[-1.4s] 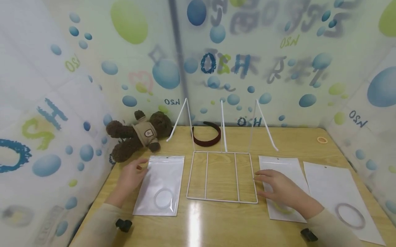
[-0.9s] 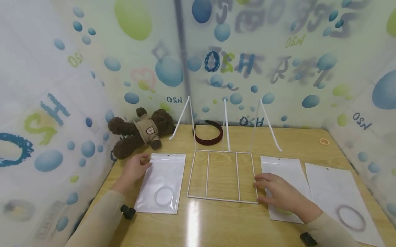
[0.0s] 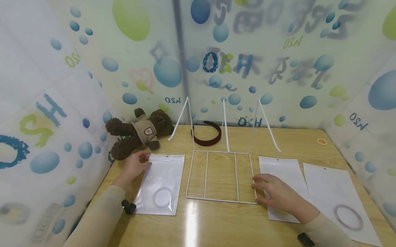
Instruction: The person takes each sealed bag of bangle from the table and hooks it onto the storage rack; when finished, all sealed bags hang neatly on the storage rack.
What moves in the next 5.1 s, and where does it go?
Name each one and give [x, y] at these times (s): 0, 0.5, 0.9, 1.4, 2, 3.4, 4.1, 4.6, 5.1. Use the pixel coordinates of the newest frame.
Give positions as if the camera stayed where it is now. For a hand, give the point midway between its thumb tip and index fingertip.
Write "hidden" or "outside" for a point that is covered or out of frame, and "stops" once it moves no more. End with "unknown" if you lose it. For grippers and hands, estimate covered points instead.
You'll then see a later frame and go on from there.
sealed bag with white bangle: [161, 184] [160, 183] [161, 183] [160, 182] [164, 179] [163, 166] [159, 161] [158, 157] [165, 150]
left hand: [147, 158] [146, 154] [146, 154] [144, 152] [146, 148] [138, 144] [130, 136] [134, 131] [141, 126]

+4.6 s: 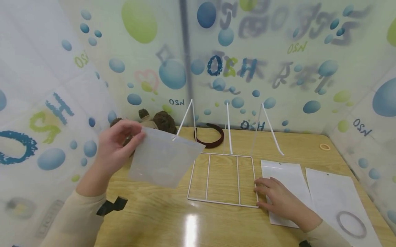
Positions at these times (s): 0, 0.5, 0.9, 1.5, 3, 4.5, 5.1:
sealed bag with white bangle: [162, 157] [168, 150] [174, 143] [182, 137] stops
left hand: [139, 131] [146, 126] [150, 120] [156, 117] [181, 183] [188, 192] [188, 193]
right hand: [253, 198] [253, 198] [253, 198] [253, 198] [254, 197] [271, 183] [291, 168]

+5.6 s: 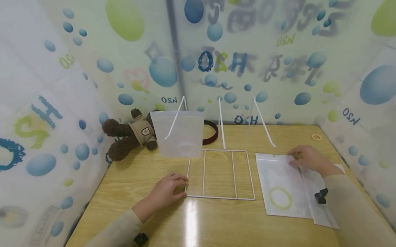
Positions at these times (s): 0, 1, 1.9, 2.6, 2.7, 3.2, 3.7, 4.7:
sealed bag with yellow-green bangle: [282, 185] [281, 185] [277, 185] [274, 184] [273, 184] [272, 187] [271, 186] [251, 175]
right hand: [285, 159] [284, 157] [278, 154] [280, 156] [281, 157] [281, 162] [282, 165] [261, 154]

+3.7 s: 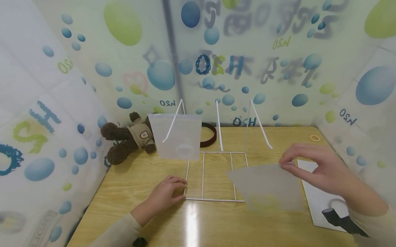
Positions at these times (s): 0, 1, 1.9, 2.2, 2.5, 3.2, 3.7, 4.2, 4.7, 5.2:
sealed bag with yellow-green bangle: [268, 187] [248, 177] [237, 165] [237, 163] [233, 152] [226, 144] stops
right hand: [278, 166] [257, 155] [240, 142] [239, 137] [239, 129] [236, 121] [256, 117] [293, 134] [316, 153] [321, 161]

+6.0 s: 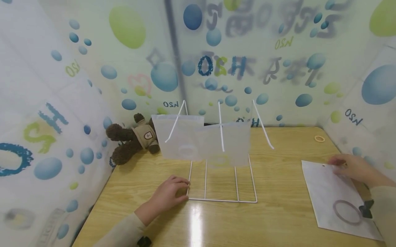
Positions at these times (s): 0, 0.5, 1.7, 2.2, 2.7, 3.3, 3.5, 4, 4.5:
sealed bag with dark purple bangle: [335, 198] [334, 198] [327, 195] [317, 189] [297, 183] [277, 175] [276, 169] [281, 171] [273, 164]
right hand: [328, 168] [330, 167] [322, 162] [315, 157] [306, 157] [295, 158] [291, 156] [287, 153] [285, 149]

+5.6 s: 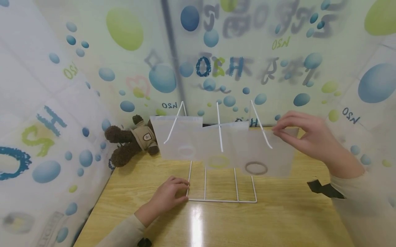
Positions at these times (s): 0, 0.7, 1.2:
sealed bag with dark purple bangle: [262, 152] [255, 143] [257, 145]
right hand: [272, 133] [269, 126] [280, 126]

